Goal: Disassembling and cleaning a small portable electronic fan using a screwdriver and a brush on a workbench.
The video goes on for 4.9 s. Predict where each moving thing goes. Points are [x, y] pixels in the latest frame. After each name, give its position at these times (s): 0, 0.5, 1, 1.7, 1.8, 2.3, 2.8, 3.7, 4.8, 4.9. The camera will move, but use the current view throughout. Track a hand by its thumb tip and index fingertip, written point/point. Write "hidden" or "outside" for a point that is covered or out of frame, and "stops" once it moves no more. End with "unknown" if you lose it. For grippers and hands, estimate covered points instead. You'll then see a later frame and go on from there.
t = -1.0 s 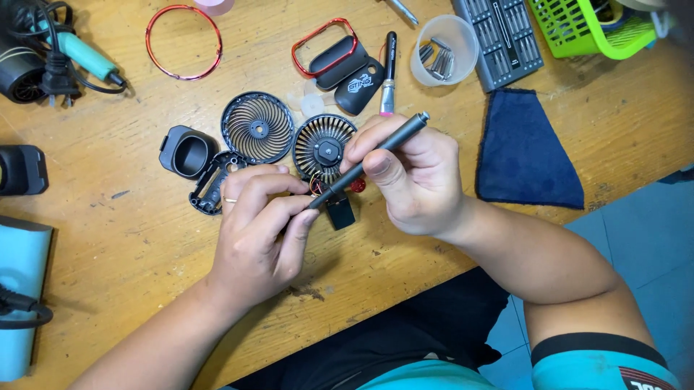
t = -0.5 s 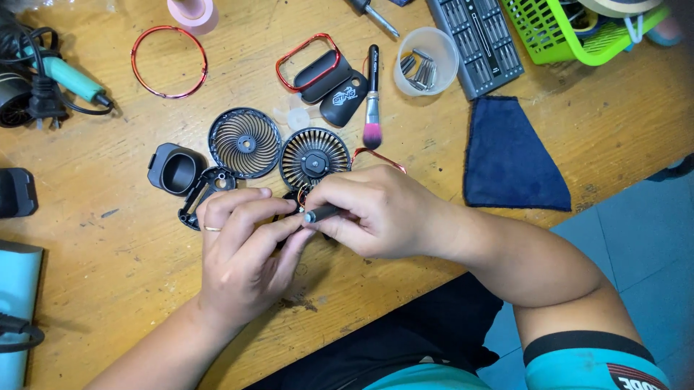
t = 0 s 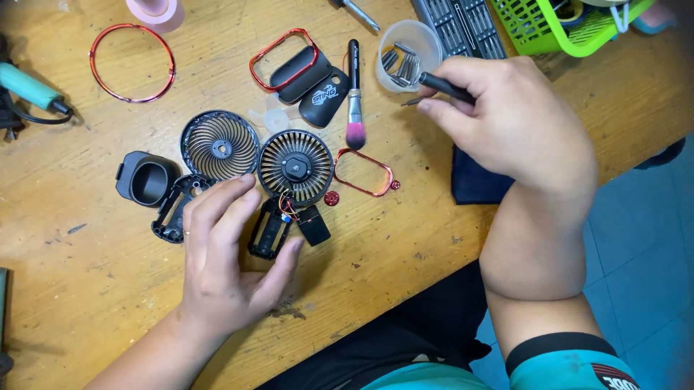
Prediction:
dark grey precision screwdriver: [450, 89] [444, 86] [450, 94] [444, 98] [434, 102] [410, 107] [403, 98] [435, 131] [390, 143] [339, 180]
clear plastic cup of bits: [409, 56] [409, 54] [411, 76] [406, 101] [407, 101] [401, 109] [396, 108] [400, 89] stops
small screwdriver bit: [411, 103] [385, 137] [385, 137] [385, 137] [385, 137] [385, 137] [385, 137] [385, 137] hidden hidden
left hand: [297, 239]/[254, 194] [288, 234]/[280, 203] [283, 234]/[276, 207] [277, 232]/[271, 209] [277, 233]/[271, 210] [279, 234]/[273, 210] [283, 233]/[278, 208] [273, 220]/[267, 197] [255, 214]/[245, 225] [253, 220]/[242, 220]
right hand: [425, 106]/[424, 99] [424, 92]/[412, 66] [429, 100]/[414, 72] [424, 103]/[417, 91] [415, 106]/[411, 92] [403, 120]/[392, 94] [393, 107]/[389, 84] [426, 134]/[414, 121] [370, 141]/[357, 122] [308, 187]/[300, 177]

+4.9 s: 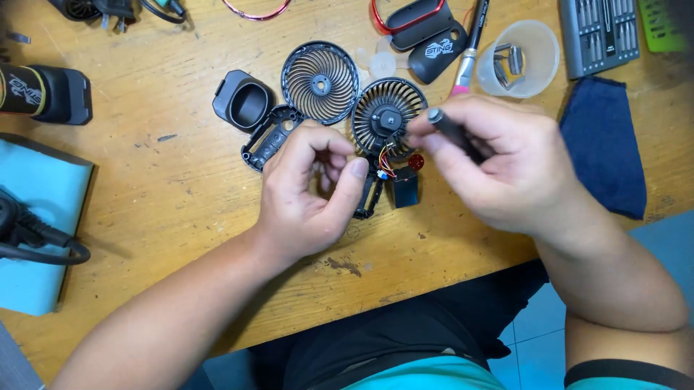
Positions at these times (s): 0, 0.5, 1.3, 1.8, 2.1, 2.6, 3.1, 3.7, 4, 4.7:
dark grey precision screwdriver: [458, 136] [505, 122] [474, 113] [538, 105] [482, 112] [471, 118] [449, 109] [457, 113] [463, 116] [466, 125]
black fan body with motor and wires: [386, 134] [386, 134] [386, 134] [386, 134] [387, 130] [388, 129] [389, 130] [393, 125] [387, 128] [372, 128]
left hand: [359, 160]/[349, 158] [372, 163]/[378, 144] [365, 155]/[366, 139] [374, 155]/[365, 122] [365, 149]/[363, 123] [367, 147]/[362, 126] [373, 152]/[367, 142] [377, 151]/[372, 125] [375, 151]/[344, 95] [362, 139]/[341, 79]
right hand: [421, 137]/[413, 126] [521, 91]/[485, 136] [523, 86]/[459, 105] [515, 102]/[508, 89] [444, 109]/[451, 108] [420, 132]/[457, 113] [399, 119]/[443, 120] [415, 127]/[454, 101] [417, 124]/[450, 105] [422, 131]/[445, 114]

